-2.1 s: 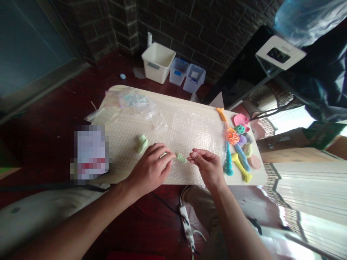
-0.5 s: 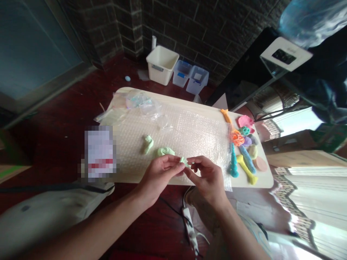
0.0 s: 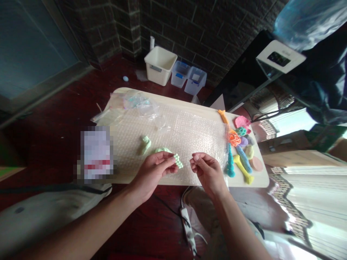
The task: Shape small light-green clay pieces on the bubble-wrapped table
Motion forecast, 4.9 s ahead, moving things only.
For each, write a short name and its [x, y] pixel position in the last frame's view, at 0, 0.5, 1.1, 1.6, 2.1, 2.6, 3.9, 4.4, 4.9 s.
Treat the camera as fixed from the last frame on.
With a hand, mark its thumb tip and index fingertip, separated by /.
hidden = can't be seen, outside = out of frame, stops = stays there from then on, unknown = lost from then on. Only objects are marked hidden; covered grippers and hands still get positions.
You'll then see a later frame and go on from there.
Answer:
right hand: [195, 156]/[193, 157] [200, 156]/[196, 155] [205, 161]/[205, 164] [197, 157]/[195, 151] [195, 153]/[192, 156] [191, 156]/[191, 157] [190, 154]/[189, 158] [189, 155]/[190, 161] [186, 159]/[188, 157]

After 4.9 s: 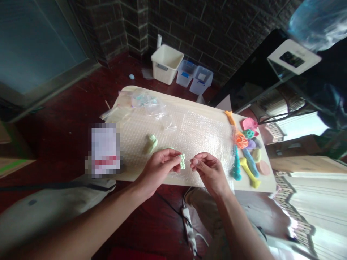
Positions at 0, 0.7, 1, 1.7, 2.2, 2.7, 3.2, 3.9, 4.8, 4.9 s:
bumpy light-green clay piece: [183, 161] [187, 163] [187, 163] [187, 164] [186, 163] [187, 165] [187, 165] [188, 167] [193, 169] [195, 163]
left hand: [185, 157]/[183, 157] [191, 160]/[187, 160] [190, 160]/[188, 161] [191, 162]/[187, 161] [189, 160]/[187, 161] [190, 162]/[188, 162] [190, 162]/[188, 162] [193, 164]/[189, 164] [194, 172]/[188, 166] [187, 165]/[182, 161]
right hand: [194, 160]/[195, 158] [190, 163]/[191, 163] [191, 163]/[190, 164] [190, 164]/[189, 166] [191, 163]/[189, 164] [190, 164]/[189, 168] [192, 163]/[189, 164] [193, 164]/[189, 161] [189, 173]/[191, 160] [192, 167]/[193, 157]

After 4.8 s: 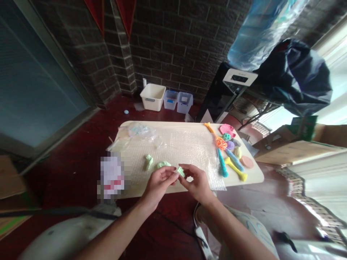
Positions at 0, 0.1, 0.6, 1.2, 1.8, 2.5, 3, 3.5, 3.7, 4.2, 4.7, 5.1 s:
bumpy light-green clay piece: [181, 172] [183, 167] [182, 165] [181, 164] stops
elongated light-green clay lump: [163, 165] [163, 165] [165, 165] [172, 165] [172, 169] [170, 169] [168, 171] [168, 170] [169, 170] [169, 169] [170, 170] [171, 172]
left hand: [179, 172]/[177, 170] [174, 169]/[172, 168] [165, 168]/[167, 159] [174, 167]/[174, 161] [176, 170]/[178, 165] [173, 169]/[175, 164] [172, 170]/[175, 167] [173, 169]/[173, 178] [174, 168]/[175, 173] [174, 170]/[174, 165] [173, 172]/[175, 166] [174, 173]/[177, 168]
right hand: [179, 176]/[178, 166] [181, 171]/[180, 163] [181, 169]/[181, 160] [180, 168]/[178, 162] [178, 169]/[178, 169] [176, 171]/[173, 168] [175, 172]/[174, 171] [177, 174]/[175, 175] [176, 173]/[173, 171] [175, 170]/[175, 168] [175, 169]/[176, 171] [177, 169]/[179, 170]

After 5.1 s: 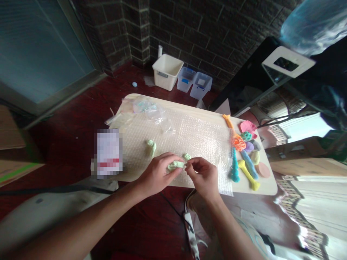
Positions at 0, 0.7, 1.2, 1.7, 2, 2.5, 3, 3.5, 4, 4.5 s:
elongated light-green clay lump: [176, 165] [176, 165] [169, 161] [171, 158] [172, 156] [172, 156] [174, 161] [176, 164] [176, 165] [172, 166]
left hand: [180, 168]/[185, 163] [180, 167]/[184, 163] [170, 163]/[176, 160] [169, 159]/[178, 157] [171, 158]/[178, 155] [171, 158]/[178, 155] [178, 163]/[184, 160] [180, 167]/[187, 162] [181, 167]/[186, 163] [182, 166]/[185, 165]
right hand: [184, 164]/[186, 165] [188, 160]/[188, 164] [219, 152]/[223, 149] [203, 158]/[204, 159] [201, 159]/[196, 155] [201, 156]/[193, 164] [193, 163]/[194, 164] [183, 166]/[183, 165] [183, 169]/[182, 168] [183, 170]/[182, 169]

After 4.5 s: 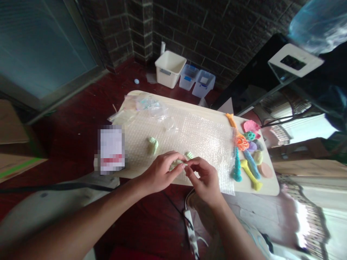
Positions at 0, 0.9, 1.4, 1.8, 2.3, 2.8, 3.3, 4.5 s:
elongated light-green clay lump: [176, 164] [174, 166] [174, 166] [172, 162] [170, 158] [169, 155] [167, 151] [167, 151]
left hand: [185, 164]/[188, 164] [184, 166]/[183, 172] [187, 167]/[185, 173] [183, 157]/[183, 163] [176, 158]/[177, 161] [180, 161]/[179, 161] [182, 160]/[184, 161] [179, 162]/[180, 166]
right hand: [186, 168]/[185, 167] [186, 172]/[185, 172] [192, 168]/[192, 172] [208, 156]/[203, 164] [210, 151]/[207, 152] [210, 155]/[210, 153] [211, 151]/[210, 151] [206, 146]/[207, 151]

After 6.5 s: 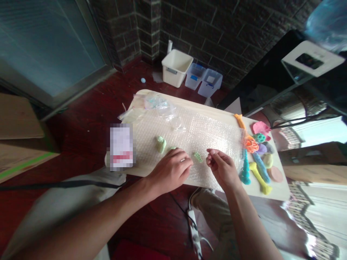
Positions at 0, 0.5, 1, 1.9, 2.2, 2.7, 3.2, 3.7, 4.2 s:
bumpy light-green clay piece: [198, 157] [198, 157] [198, 157] [198, 157] [198, 157] [198, 157] [198, 157] [200, 159] [186, 158]
left hand: [190, 165]/[190, 169] [191, 165]/[189, 170] [191, 166]/[190, 170] [189, 163]/[190, 169] [190, 164]/[190, 169] [194, 159]/[198, 152] [196, 157]/[201, 154] [198, 158]/[200, 160] [187, 156]/[186, 155]
right hand: [211, 150]/[209, 151] [211, 151]/[211, 152] [217, 151]/[212, 152] [209, 154]/[208, 153] [207, 155]/[206, 153] [211, 154]/[208, 152] [214, 156]/[211, 154] [213, 156]/[212, 157] [209, 147]/[205, 146]

